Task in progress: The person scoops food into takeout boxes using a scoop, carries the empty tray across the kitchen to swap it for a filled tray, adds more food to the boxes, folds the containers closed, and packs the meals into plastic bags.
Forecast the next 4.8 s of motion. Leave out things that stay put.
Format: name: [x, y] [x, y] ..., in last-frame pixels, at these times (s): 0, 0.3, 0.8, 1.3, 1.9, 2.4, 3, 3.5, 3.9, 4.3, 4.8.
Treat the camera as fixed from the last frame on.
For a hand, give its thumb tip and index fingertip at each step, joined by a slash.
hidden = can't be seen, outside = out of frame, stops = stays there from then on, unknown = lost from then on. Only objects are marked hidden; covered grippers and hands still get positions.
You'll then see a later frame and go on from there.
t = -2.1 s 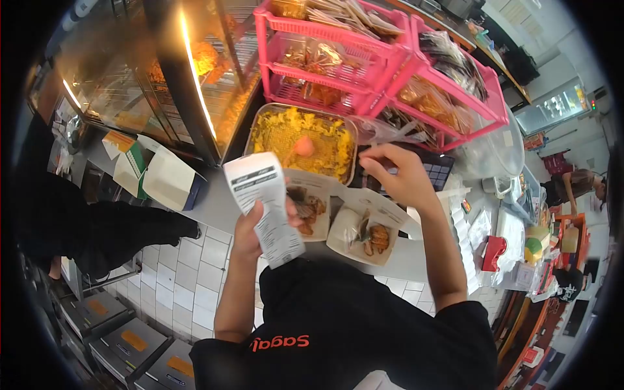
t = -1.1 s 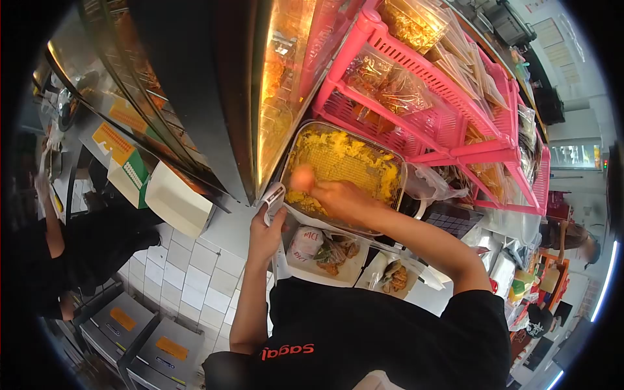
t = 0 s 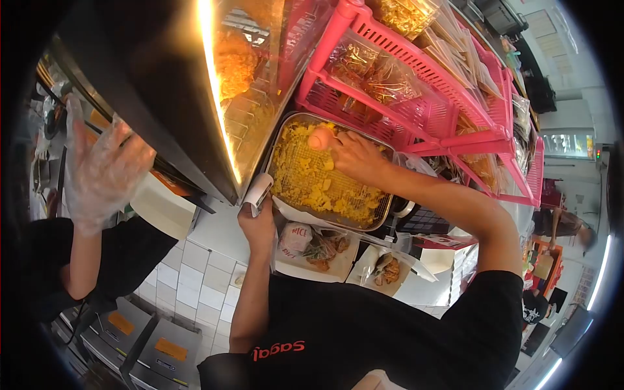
white paper receipt: [258, 194] [259, 195] [273, 198] [272, 197] [272, 197] [273, 196] [273, 197] [272, 196] [270, 198] [268, 196] [263, 194]
pink plastic scoop: [323, 139] [373, 167] [312, 144] [316, 149] [303, 151] [287, 155] [286, 144] [308, 146] [362, 168] [373, 174] [329, 185]
left hand: [267, 193]/[263, 189] [266, 195]/[263, 191] [274, 208]/[263, 186] [273, 208]/[264, 188] [272, 208]/[264, 188] [272, 208]/[263, 185] stops
right hand: [343, 166]/[339, 158] [375, 184]/[374, 180] [306, 154]/[312, 155] [326, 164]/[329, 160] [328, 162]/[326, 157] [309, 157]/[304, 151] [302, 145]/[298, 139] [342, 149]/[334, 141] [376, 182]/[367, 170] [378, 192]/[377, 184] [337, 195]/[337, 190]

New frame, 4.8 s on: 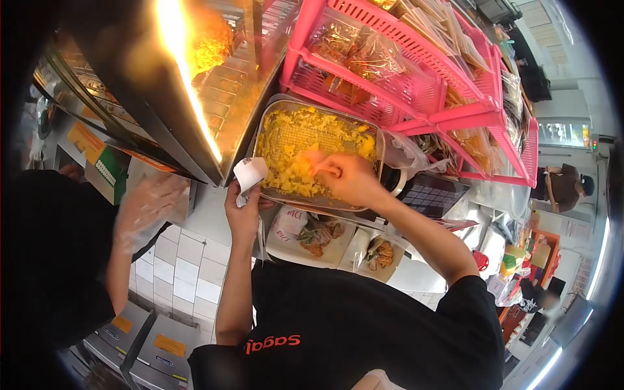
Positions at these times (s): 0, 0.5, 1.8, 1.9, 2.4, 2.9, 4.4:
white paper receipt: [250, 176] [242, 180] [241, 181] [240, 181] [240, 183] [241, 182] [265, 234]
pink plastic scoop: [314, 162] [309, 146] [274, 176] [280, 171] [275, 177] [274, 171] [307, 260]
left hand: [256, 185]/[251, 177] [255, 184]/[255, 181] [254, 186]/[254, 184] [254, 187]/[254, 185] [254, 188]/[255, 186] [253, 190]/[254, 186] [281, 246]/[267, 225]
right hand: [323, 173]/[324, 170] [312, 170]/[310, 167] [291, 173]/[290, 177] [298, 168]/[296, 172] [286, 189]/[288, 187] [293, 164]/[290, 167] [318, 280]/[316, 278]

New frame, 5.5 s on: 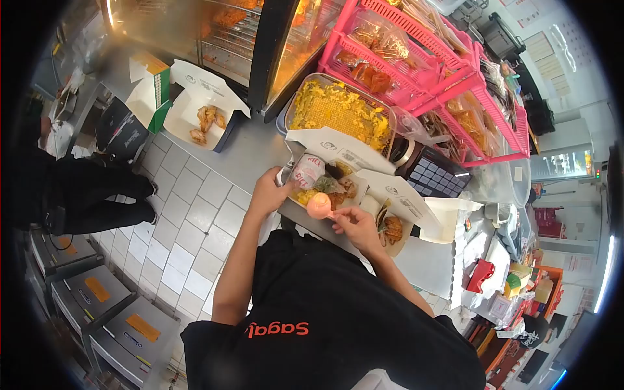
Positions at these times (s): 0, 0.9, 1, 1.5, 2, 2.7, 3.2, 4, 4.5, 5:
white paper receipt: [284, 175] [280, 164] [281, 160] [284, 153] [282, 158] [281, 164] [261, 171] [275, 234] [273, 255] [256, 208]
pink plastic scoop: [321, 207] [342, 96] [346, 97] [334, 127] [311, 114] [305, 117] [358, 92] [342, 202] [368, 208] [427, 145]
left hand: [297, 183]/[286, 173] [287, 127]/[288, 136] [287, 126]/[287, 135] [289, 117]/[288, 125] [290, 121]/[287, 128] [289, 124]/[286, 128] [274, 146]/[271, 149] [292, 211]/[281, 205] [288, 235]/[277, 228] [266, 180]/[261, 179]
right hand: [338, 216]/[336, 213] [358, 114]/[355, 107] [359, 116]/[356, 111] [331, 127]/[335, 133] [304, 109]/[306, 117] [310, 119]/[308, 123] [382, 93]/[376, 95] [355, 208]/[349, 205] [392, 218]/[379, 214] [447, 164]/[437, 156]

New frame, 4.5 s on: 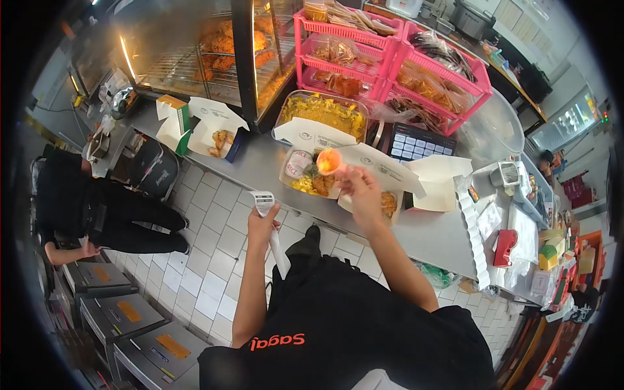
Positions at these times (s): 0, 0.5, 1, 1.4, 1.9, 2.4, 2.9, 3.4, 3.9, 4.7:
white paper receipt: [271, 226] [257, 192] [276, 164] [277, 162] [274, 168] [272, 162] [261, 132] [245, 151] [232, 237] [160, 365]
pink plastic scoop: [331, 163] [367, 105] [375, 205] [378, 208] [396, 177] [404, 154] [406, 142] [392, 130] [370, 117] [121, 319]
nearly empty mesh egg tray with blue base: [323, 118] [323, 118] [323, 118] [323, 118] [325, 124] [329, 111] [323, 95] [317, 98] [277, 136] [122, 334]
left hand: [279, 205]/[273, 205] [261, 168]/[259, 170] [277, 138]/[278, 140] [278, 137]/[281, 136] [274, 142]/[281, 142] [274, 131]/[282, 129] [261, 113]/[268, 107] [247, 120]/[252, 113] [216, 202]/[224, 192] [148, 360]/[145, 353]
right hand: [352, 167]/[344, 168] [388, 113]/[381, 112] [379, 223]/[381, 220] [374, 223]/[377, 221] [388, 195]/[391, 192] [399, 171]/[402, 170] [402, 159]/[406, 158] [394, 148]/[395, 146] [379, 149]/[380, 140] [119, 317]/[120, 313]

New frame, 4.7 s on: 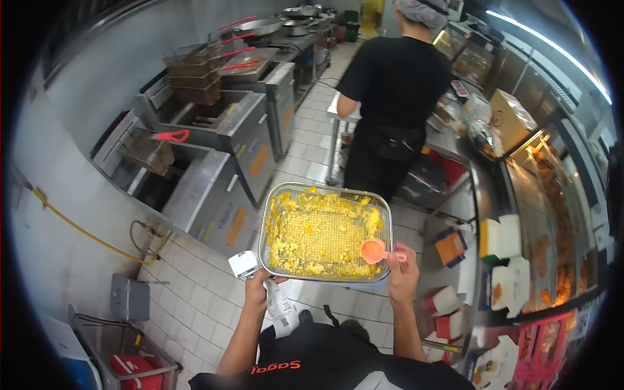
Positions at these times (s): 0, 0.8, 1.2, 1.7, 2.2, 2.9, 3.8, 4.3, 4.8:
white paper receipt: [273, 294] [228, 153] [255, 113] [280, 82] [303, 57] [344, 33] [350, 18] [342, 19] [352, 16]
pink plastic scoop: [375, 252] [273, 118] [303, 81] [317, 58] [334, 42] [370, 30] [364, 17] [346, 16] [350, 9]
nearly empty mesh egg tray with blue base: [326, 233] [249, 106] [285, 71] [302, 49] [321, 33] [360, 19] [356, 8] [340, 9] [340, 6]
left hand: [270, 269]/[276, 258] [226, 139]/[228, 137] [257, 100]/[262, 101] [278, 74]/[281, 76] [301, 51]/[303, 53] [347, 30]/[349, 31] [348, 16]/[348, 16] [338, 16]/[336, 18] [352, 15]/[351, 17]
right hand: [391, 256]/[391, 254] [277, 111]/[281, 113] [307, 76]/[312, 78] [322, 53]/[324, 55] [338, 38]/[339, 40] [375, 28]/[375, 29] [367, 15]/[366, 16] [348, 14]/[348, 15] [353, 9]/[352, 10]

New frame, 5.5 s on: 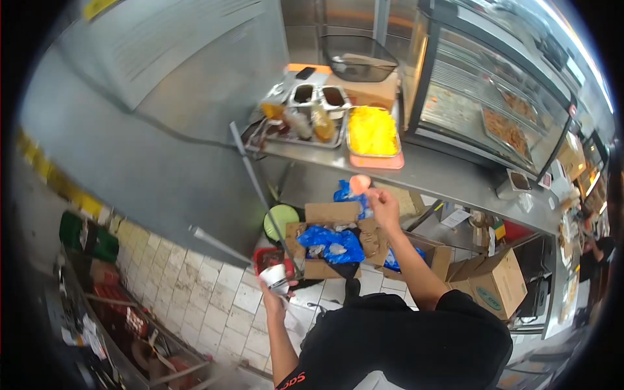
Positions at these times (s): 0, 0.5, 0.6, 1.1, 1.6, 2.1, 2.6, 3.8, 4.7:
white paper receipt: [278, 285] [365, 195] [366, 190] [359, 193] [349, 217] [349, 226] [337, 231] [417, 338] [532, 357]
pink plastic scoop: [361, 185] [379, 132] [379, 133] [379, 133] [367, 153] [361, 161] [354, 166] [493, 321] [555, 360]
full mesh egg tray with pink base: [373, 133] [373, 133] [373, 133] [371, 138] [363, 162] [360, 168] [360, 179] [474, 323] [539, 367]
left hand: [264, 280]/[282, 272] [363, 166]/[368, 173] [364, 160]/[369, 169] [353, 167]/[356, 174] [345, 194]/[347, 196] [331, 191]/[343, 196] [322, 184]/[332, 194] [456, 296]/[446, 300] [549, 342]/[540, 350]
right hand: [369, 196]/[368, 195] [391, 146]/[387, 136] [399, 149]/[398, 139] [396, 172]/[400, 172] [402, 180]/[402, 185] [378, 132]/[380, 142] [394, 151]/[390, 167] [505, 339]/[494, 340] [534, 388]/[530, 387]

